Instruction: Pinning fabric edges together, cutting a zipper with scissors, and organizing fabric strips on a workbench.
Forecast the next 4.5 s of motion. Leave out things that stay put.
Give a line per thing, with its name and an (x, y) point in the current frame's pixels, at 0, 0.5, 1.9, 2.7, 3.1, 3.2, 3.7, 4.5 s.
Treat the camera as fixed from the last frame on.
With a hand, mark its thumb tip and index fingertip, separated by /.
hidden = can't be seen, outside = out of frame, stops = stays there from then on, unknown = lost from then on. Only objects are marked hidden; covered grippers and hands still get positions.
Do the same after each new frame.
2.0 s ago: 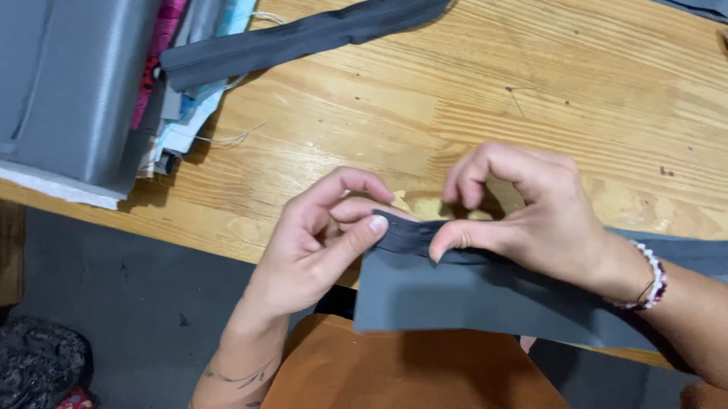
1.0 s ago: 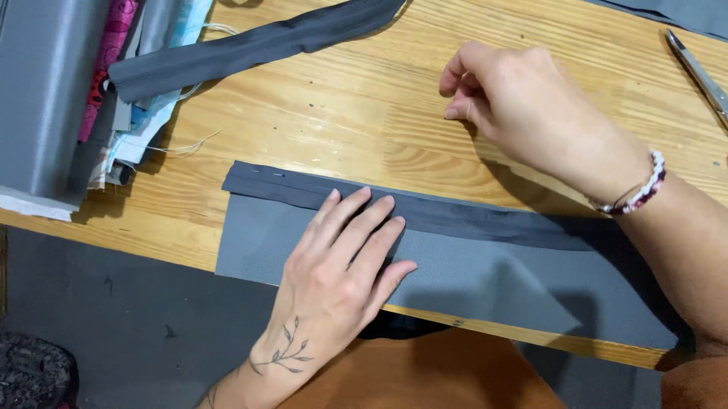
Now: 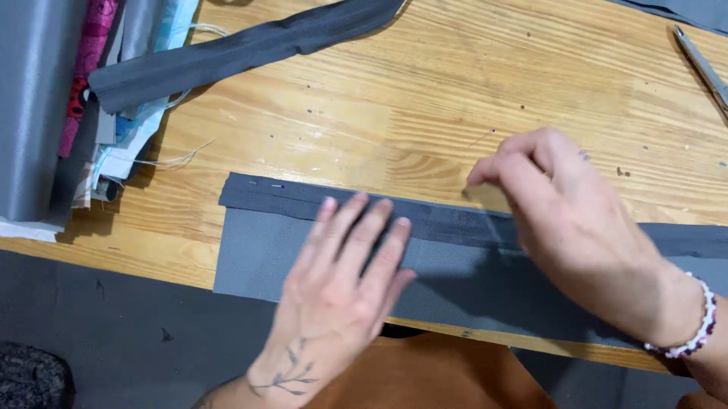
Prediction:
grey rectangular fabric panel: (478, 287) (478, 287) (478, 287) (469, 295) (470, 297) (471, 296) (495, 291) (495, 291)
short dark grey zipper strip: (483, 228) (483, 228) (483, 228) (470, 235) (466, 237) (467, 237) (509, 245) (509, 245)
red-headed sewing pin: (466, 189) (461, 205) (429, 209) (432, 224) (434, 226) (431, 229) (417, 221) (396, 207)
left hand: (415, 266)/(404, 222) (432, 269)/(417, 217) (426, 267)/(409, 218) (410, 217)/(413, 220) (418, 219)/(425, 227) (419, 222)/(428, 227) (441, 278)/(454, 226) (584, 369)/(579, 276)
right hand: (504, 190)/(469, 190) (487, 214)/(474, 196) (439, 215)/(443, 216) (442, 231)/(443, 226) (437, 233)/(450, 226) (432, 236)/(460, 222) (473, 155)/(485, 140) (629, 247)/(615, 240)

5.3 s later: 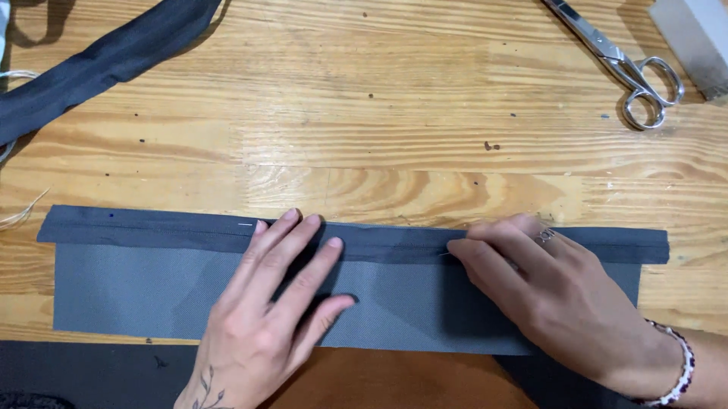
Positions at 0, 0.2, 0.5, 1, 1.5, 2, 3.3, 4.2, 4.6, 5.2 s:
grey rectangular fabric panel: (358, 298) (358, 298) (358, 298) (358, 298) (358, 298) (358, 298) (355, 312) (351, 328) stops
translucent plastic case with pins: (705, 57) (705, 57) (705, 57) (705, 57) (705, 57) (705, 57) (705, 57) (705, 57) (715, 29) (412, 124)
translucent plastic case lid with tab: (688, 31) (688, 31) (688, 31) (688, 31) (688, 31) (688, 31) (688, 31) (688, 31) outside (504, 179)
blue-headed sewing pin: (445, 253) (446, 253) (444, 253) (447, 253) (435, 240) (428, 236) (408, 244) hidden hidden hidden
left hand: (356, 302)/(340, 244) (379, 336)/(364, 244) (411, 361)/(390, 239) (401, 374)/(406, 232) (398, 369)/(408, 233) (405, 364)/(409, 233) (415, 368)/(397, 233) (435, 397)/(421, 256) outside/(473, 303) (432, 222)/(426, 115)
right hand: (474, 261)/(457, 246) (469, 260)/(460, 247) (466, 259)/(458, 249) (469, 259)/(461, 247) (449, 253)/(432, 237) (443, 245)/(443, 250) (427, 239)/(430, 247) (447, 217)/(451, 215) (698, 54)/outside (419, 184)/(453, 95)

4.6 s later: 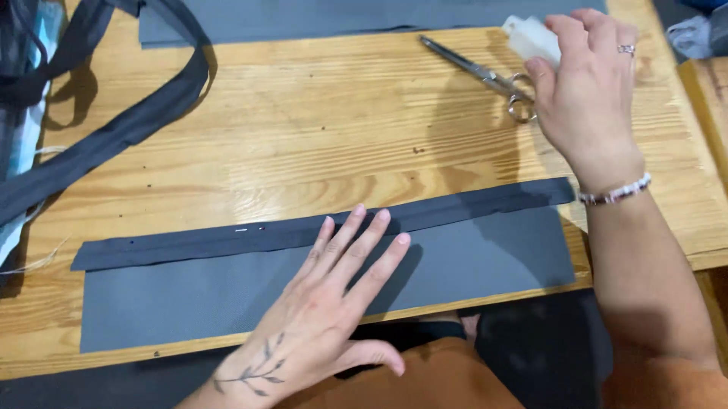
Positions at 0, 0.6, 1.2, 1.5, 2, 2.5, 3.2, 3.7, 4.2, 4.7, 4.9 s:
translucent plastic case with pins: (548, 50) (352, 140) (327, 113) (335, 119) (331, 129) (334, 123) (315, 109) (333, 133) (310, 114) (306, 103) (293, 101)
translucent plastic case lid with tab: (532, 40) (370, 111) (411, 91) (428, 85) stops
left hand: (409, 374)/(406, 238) (370, 191)/(353, 122) (320, 146)/(313, 105) (293, 133)/(310, 100) (290, 143)/(307, 107) (327, 158)/(319, 124) (319, 145)/(302, 114) (318, 159)/(319, 119) (298, 145)/(295, 100) (299, 155)/(299, 93) (420, 252)/(407, 198)
right hand: (529, 64)/(547, 27) (354, 165)/(362, 103) (427, 99)/(424, 58) (380, 125)/(367, 113) (364, 130)/(359, 116) (389, 97)/(382, 89) (399, 130)/(394, 120) (391, 112)/(381, 113) (349, 163)/(347, 135) (429, 153)/(407, 151) (495, 144)/(484, 150)

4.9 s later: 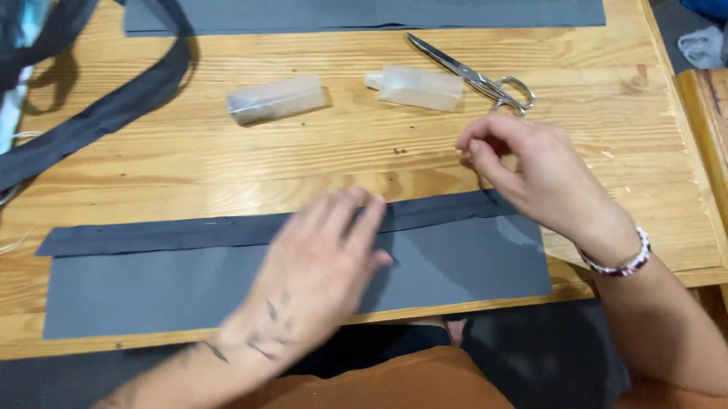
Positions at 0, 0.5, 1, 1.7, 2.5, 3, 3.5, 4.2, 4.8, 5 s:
short dark grey zipper strip: (290, 227) (290, 227) (280, 219) (280, 219) (269, 228) stops
yellow-headed sewing pin: hidden hidden (488, 239) (498, 221) (510, 218) (512, 219) (513, 221) (488, 205) stops
left hand: (388, 256)/(377, 200) (461, 287)/(432, 222) (424, 272)/(388, 222) (422, 262)/(391, 218) (423, 261)/(392, 218) (513, 273)/(468, 202) (513, 262)/(479, 205) (504, 269)/(476, 205) (501, 265)/(473, 206) (498, 260)/(472, 212)
right hand: (471, 150)/(460, 155) (540, 206)/(520, 203) (508, 238)/(493, 237) (528, 219)/(504, 220) (542, 211)/(514, 216) (538, 218)/(515, 220) (540, 217)/(516, 221) (503, 213)/(498, 206) stops

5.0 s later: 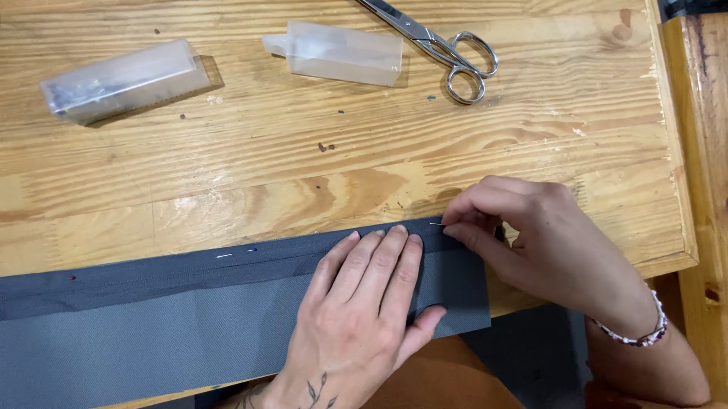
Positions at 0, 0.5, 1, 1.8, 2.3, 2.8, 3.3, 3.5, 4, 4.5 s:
grey rectangular fabric panel: (134, 344) (134, 344) (134, 344) (134, 344) (134, 344) (134, 344) (134, 344) (134, 344) (134, 344) (198, 320)
short dark grey zipper strip: (148, 277) (148, 277) (148, 277) (148, 277) (148, 277) (148, 277) (148, 277) (148, 277) (148, 277) (207, 257)
yellow-headed sewing pin: (438, 224) (436, 225) (436, 224) (430, 230) (421, 237) (459, 238) stops
left hand: (447, 299)/(415, 239) (445, 303)/(416, 239) (443, 304)/(417, 240) (441, 304)/(418, 244) (439, 308)/(415, 243) (441, 312)/(418, 245) (420, 372)/(403, 303) outside/(327, 350) outside/(191, 358) outside
right hand: (449, 229)/(450, 229) (449, 227)/(447, 224) (447, 227)/(449, 226) (439, 220)/(443, 231) (429, 232)/(436, 217) (445, 240)/(444, 230) (436, 281)/(427, 249) (451, 257)/(445, 232) (435, 290)/(442, 246) (466, 273)/(524, 245)

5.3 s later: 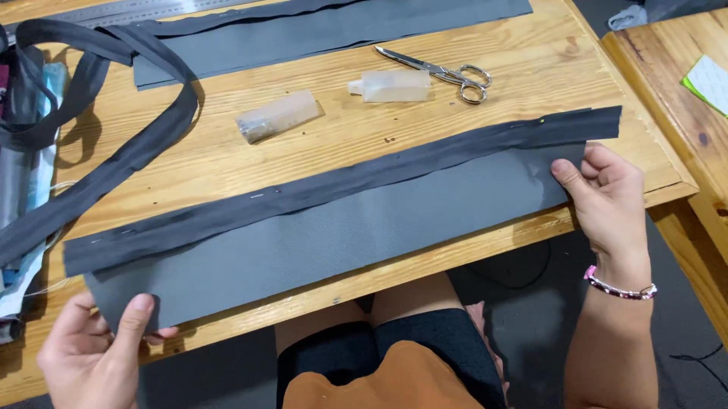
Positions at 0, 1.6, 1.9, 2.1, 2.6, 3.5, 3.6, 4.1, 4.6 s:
grey rectangular fabric panel: (353, 229) (290, 258) stops
short dark grey zipper strip: (353, 180) (235, 238) stops
stack of folded grey and coloured fabrics: (17, 182) outside outside outside outside outside outside outside outside
long dark grey zipper tape: (102, 97) (102, 97) (102, 97) (102, 97) (63, 84) (53, 82) stops
left hand: (148, 298)/(128, 294) outside outside outside outside outside outside outside outside

